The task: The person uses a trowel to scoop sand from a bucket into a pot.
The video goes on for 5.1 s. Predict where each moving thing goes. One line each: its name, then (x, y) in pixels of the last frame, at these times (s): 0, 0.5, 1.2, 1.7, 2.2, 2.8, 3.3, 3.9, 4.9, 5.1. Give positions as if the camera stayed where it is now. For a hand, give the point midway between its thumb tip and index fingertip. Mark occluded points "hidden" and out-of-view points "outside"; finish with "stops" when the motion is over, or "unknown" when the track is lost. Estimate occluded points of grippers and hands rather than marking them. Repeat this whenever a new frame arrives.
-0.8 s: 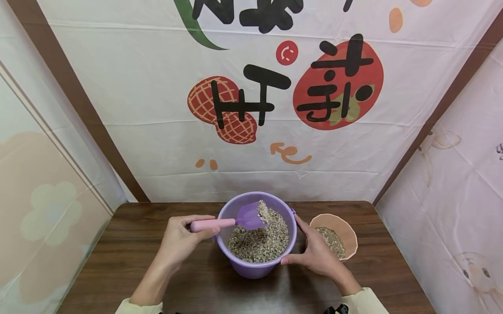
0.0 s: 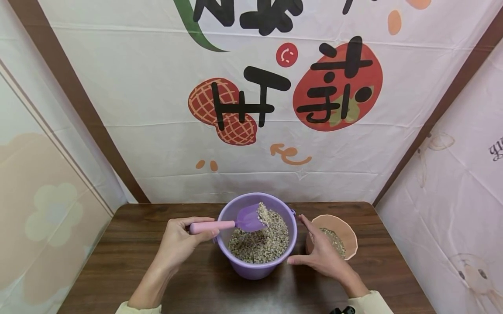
purple trowel with pink handle: (235, 224) (236, 224) (235, 225) (240, 224) (257, 224) (282, 225) (296, 229) (305, 233) stops
left hand: (207, 225) (208, 225) (209, 226) (211, 226) (228, 225) (256, 227) (272, 230) (283, 231) (289, 233) (290, 234)
right hand: (285, 236) (309, 231) (333, 235) (333, 241) stops

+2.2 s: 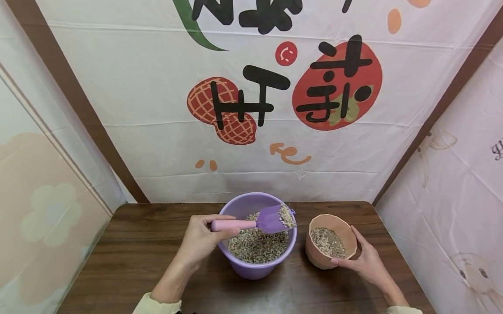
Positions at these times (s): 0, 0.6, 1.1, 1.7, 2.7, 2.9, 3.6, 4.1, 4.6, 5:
purple trowel with pink handle: (256, 223) (282, 225) (296, 229) (305, 232) (308, 233) (309, 234) (313, 234) (312, 232) (302, 230) (283, 226)
left hand: (227, 225) (256, 227) (272, 229) (283, 231) (289, 232) (290, 233) (294, 237) (294, 235) (279, 231) (257, 228)

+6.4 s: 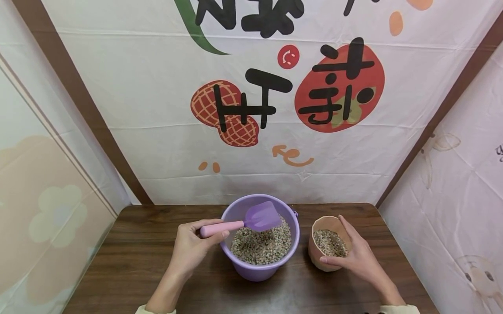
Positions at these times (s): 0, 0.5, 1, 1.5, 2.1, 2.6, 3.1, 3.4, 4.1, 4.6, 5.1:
purple trowel with pink handle: (243, 223) (241, 224) (238, 227) (238, 227) (243, 225) (247, 224) (256, 224) (255, 223) (239, 219) (241, 219) (264, 216)
left hand: (216, 227) (214, 227) (212, 229) (214, 227) (222, 224) (226, 222) (233, 223) (231, 222) (212, 220) (214, 220) (237, 218)
right hand: (320, 235) (300, 236) (284, 239) (280, 237) (280, 237) (281, 237) (281, 237) (281, 237) (281, 237) (307, 234) (344, 240)

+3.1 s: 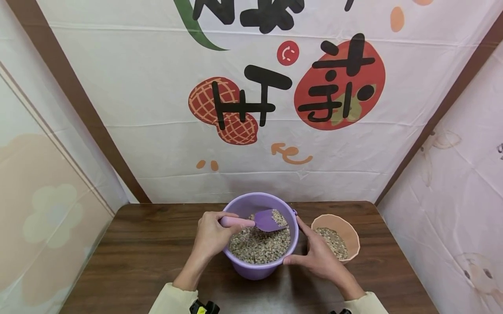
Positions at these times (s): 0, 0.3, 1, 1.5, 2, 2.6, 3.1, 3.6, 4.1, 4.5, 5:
purple trowel with pink handle: (255, 223) (254, 222) (237, 218) (239, 219) (262, 215) (290, 216) (289, 217) (292, 220) (301, 226) (307, 228) (309, 228)
left hand: (231, 222) (230, 221) (211, 220) (212, 220) (235, 217) (264, 217) (265, 217) (267, 219) (278, 224) (287, 226) (292, 230)
right hand: (280, 236) (280, 236) (280, 236) (306, 232) (343, 239) (339, 247) (338, 246) stops

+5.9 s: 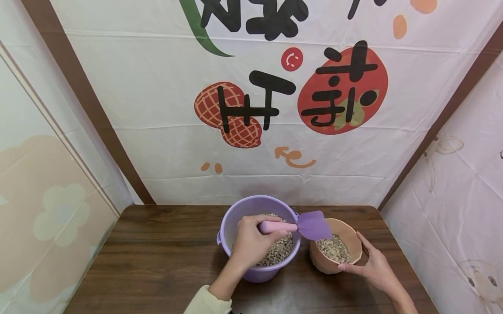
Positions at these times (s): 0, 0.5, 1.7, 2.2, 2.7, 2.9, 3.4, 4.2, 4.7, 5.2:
purple trowel with pink handle: (297, 227) (257, 221) (237, 228) (236, 230) (238, 236) (238, 237) (241, 242) (253, 241) (261, 235) (260, 232)
left hand: (274, 226) (230, 221) (211, 227) (211, 228) (214, 234) (216, 236) (225, 239) (235, 237) (240, 232) (239, 230)
right hand: (338, 246) (338, 246) (303, 240) (282, 242) stops

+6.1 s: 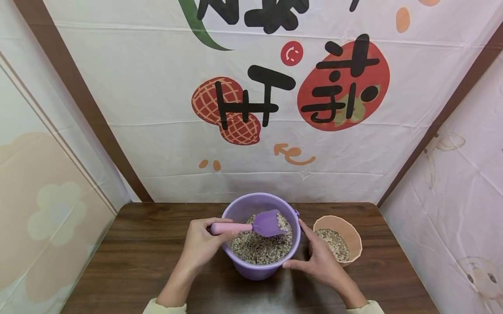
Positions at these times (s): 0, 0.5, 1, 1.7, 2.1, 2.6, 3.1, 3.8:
purple trowel with pink handle: (251, 227) (246, 224) (248, 223) (257, 226) (267, 226) (287, 227) (303, 230) (304, 225)
left hand: (226, 227) (217, 225) (220, 224) (229, 225) (239, 225) (262, 226) (281, 226) (289, 222)
right hand: (281, 239) (281, 239) (289, 241) (336, 237) (338, 243) stops

